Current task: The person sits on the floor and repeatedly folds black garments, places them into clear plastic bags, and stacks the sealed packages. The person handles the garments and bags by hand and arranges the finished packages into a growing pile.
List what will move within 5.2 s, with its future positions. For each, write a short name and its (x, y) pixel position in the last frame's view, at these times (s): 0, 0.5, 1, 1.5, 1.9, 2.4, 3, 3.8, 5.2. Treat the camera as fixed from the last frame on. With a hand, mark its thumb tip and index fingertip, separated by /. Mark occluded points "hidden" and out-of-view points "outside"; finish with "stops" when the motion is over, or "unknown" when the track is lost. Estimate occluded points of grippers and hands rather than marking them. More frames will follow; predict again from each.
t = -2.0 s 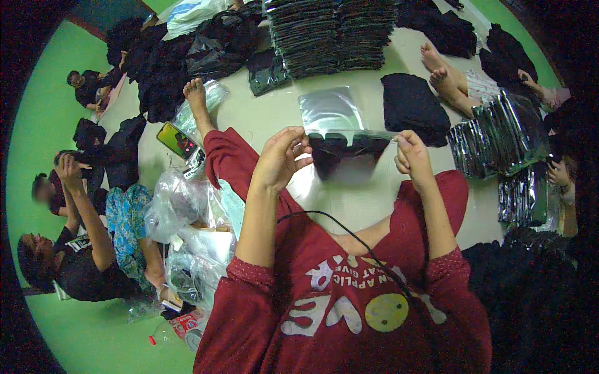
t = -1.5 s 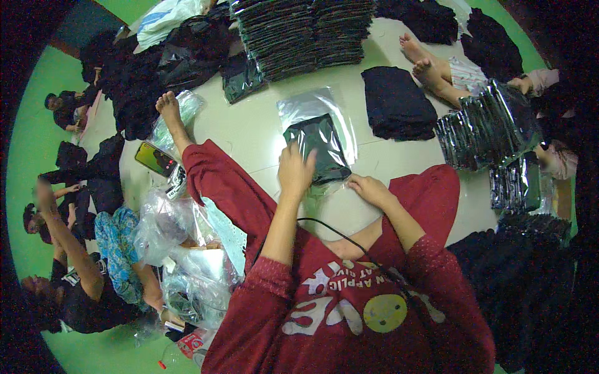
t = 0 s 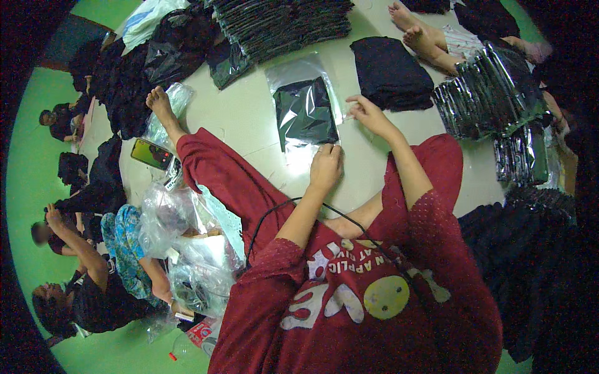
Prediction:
black garment in clear plastic bag: (307, 114) (307, 115) (308, 116) (308, 116) (309, 117) (309, 120) (313, 134) (304, 170) (315, 114)
left hand: (337, 159)/(337, 153) (326, 160)/(324, 155) (303, 161)/(305, 154) (340, 161)/(337, 157) (170, 207)/(165, 201) (274, 164)/(281, 155) (274, 115)/(271, 114) (234, 194)/(229, 189) (300, 155)/(295, 141)
right hand: (349, 111)/(346, 102) (328, 136)/(328, 117) (330, 137)/(329, 118) (331, 139)/(329, 119) (332, 141)/(330, 122) (364, 113)/(358, 92) (395, 113)/(389, 84) (358, 139)/(347, 121) (350, 135)/(351, 137)

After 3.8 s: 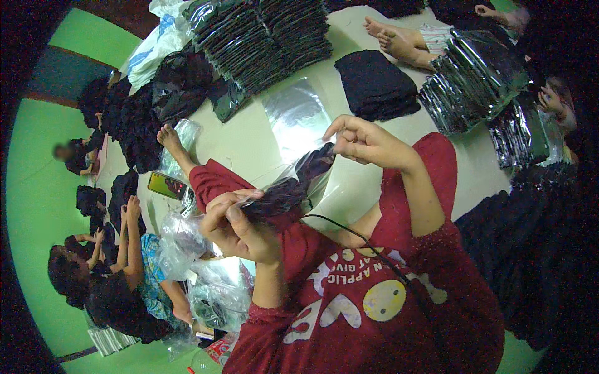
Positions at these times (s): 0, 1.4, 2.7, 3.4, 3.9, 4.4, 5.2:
black garment in clear plastic bag: (290, 185) (311, 135) (314, 153) (327, 179) (321, 181) (327, 179) (330, 179)
left hand: (229, 209)/(225, 204) (302, 175)/(296, 163) (286, 133)/(293, 125) (355, 178)/(339, 157) (300, 215)/(298, 207) (254, 233)/(248, 232) (257, 227)/(254, 229)
right hand: (334, 152)/(324, 138) (347, 151)/(349, 153) (371, 142)/(363, 130) (320, 167)/(310, 158) (342, 143)/(332, 131) (340, 174)/(330, 162) (345, 169)/(334, 159)

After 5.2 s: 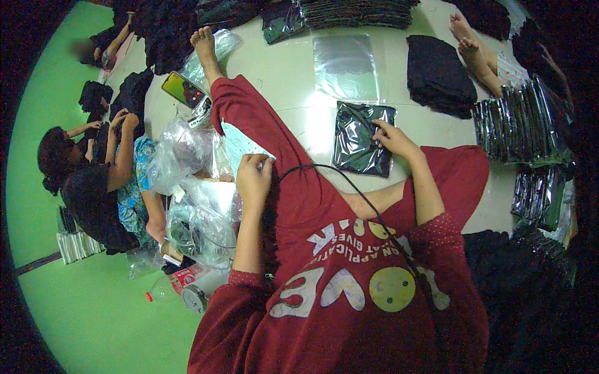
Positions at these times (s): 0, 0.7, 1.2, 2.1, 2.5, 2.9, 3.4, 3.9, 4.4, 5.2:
left hand: (270, 160)/(266, 161) (331, 122)/(328, 118) (342, 122)/(343, 114) (310, 63)/(311, 64) (275, 37)/(279, 40) (271, 38)/(271, 44) (260, 38)/(251, 42) (268, 41)/(262, 42) (273, 29)/(261, 32) (339, 61)/(339, 50)
right hand: (379, 137)/(372, 122) (377, 137)/(372, 122) (392, 126)/(389, 109) (401, 128)/(399, 116) (399, 129)/(396, 118) stops

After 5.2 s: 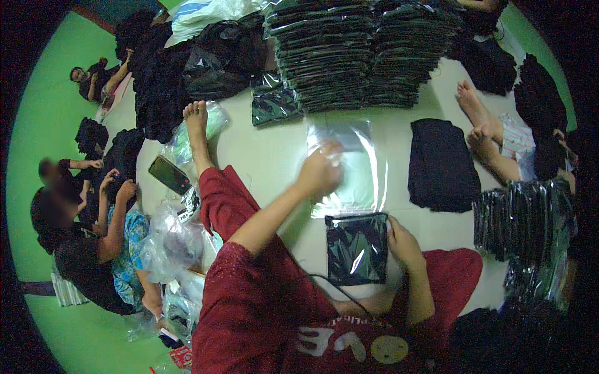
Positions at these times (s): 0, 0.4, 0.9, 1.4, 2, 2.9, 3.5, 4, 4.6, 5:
black garment in clear plastic bag: (357, 249) (359, 248) (359, 269) (247, 198) (270, 95) stops
clear plastic bag: hidden hidden hidden (343, 170) (343, 170) (346, 171) (344, 178) (343, 183) (340, 195) (344, 202)
left hand: (335, 161)/(335, 147) (366, 222)/(366, 206) (368, 249)/(370, 229) (229, 186)/(218, 171) (256, 113)/(255, 114) (352, 207)/(348, 196) (355, 211)/(352, 206) (348, 206)/(347, 200) (357, 233)/(354, 227) (377, 239)/(375, 234)
right hand: (392, 231)/(392, 215) (404, 226)/(402, 209) (405, 221)/(402, 204) (400, 222)/(397, 206) (398, 228)/(397, 212) (398, 223)/(397, 207) (399, 222)/(396, 209) (399, 231)/(394, 214) (398, 227)/(399, 207) (385, 239)/(391, 211)

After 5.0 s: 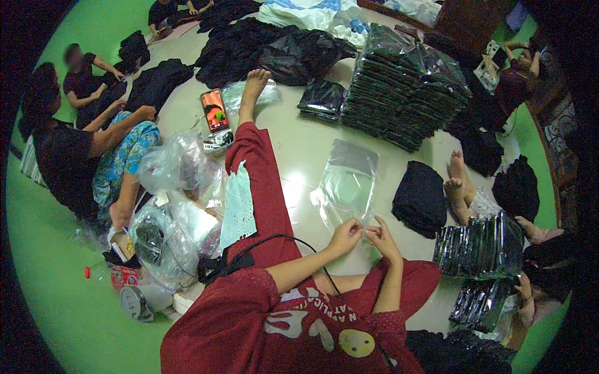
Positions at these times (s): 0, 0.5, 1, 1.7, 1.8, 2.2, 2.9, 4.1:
clear plastic bag: (343, 194) (339, 205) (339, 206) (366, 229) (368, 228) (375, 218) (355, 221) (357, 235)
left hand: (360, 231)/(358, 227) (363, 229)/(361, 231) (359, 227)/(352, 227) (355, 225)/(356, 225) (353, 230)/(352, 229) (369, 224)/(370, 231) (386, 183)/(386, 186) (220, 97)/(204, 92)
right hand: (366, 233)/(375, 216) (361, 238)/(375, 214) (369, 233)/(380, 213) (392, 220)/(404, 196) (386, 223)/(397, 199) (394, 222)/(403, 200) (344, 232)/(339, 221) (354, 248)/(347, 232)

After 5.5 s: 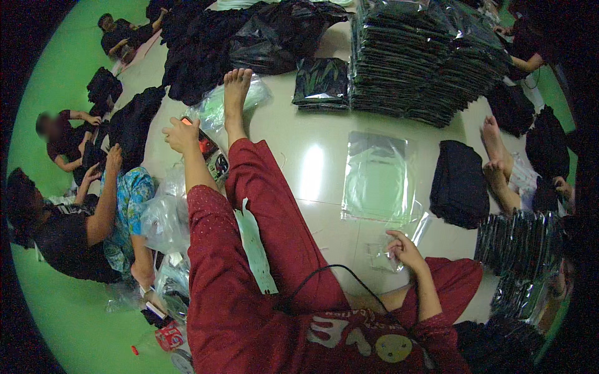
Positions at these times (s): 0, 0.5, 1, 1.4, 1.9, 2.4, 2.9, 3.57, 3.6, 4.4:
clear plastic bag: (396, 238) (397, 239) (396, 238) (396, 238) (400, 229) (385, 226) (382, 227) (386, 227) (385, 228) (375, 232)
folded black garment: (461, 182) (461, 182) (461, 182) (461, 182) (461, 182) (458, 182) (460, 186) (464, 187) (464, 187) (380, 180)
left hand: (197, 122)/(174, 123) (187, 124)/(165, 132) (210, 147)/(180, 144) (179, 139)/(177, 146) (347, 164)/(348, 155) (433, 175)/(425, 176) (436, 169)/(427, 171) (454, 173)/(449, 165) (454, 174)/(449, 164) (361, 186)/(361, 173)
right hand: (396, 251)/(387, 233) (396, 252)/(387, 232) (396, 251)/(388, 232) (396, 251)/(387, 232) (393, 248)/(390, 230) (362, 248)/(359, 240) (355, 246)/(352, 237) (360, 245)/(355, 245) (359, 245)/(355, 244) (371, 251)/(362, 241)

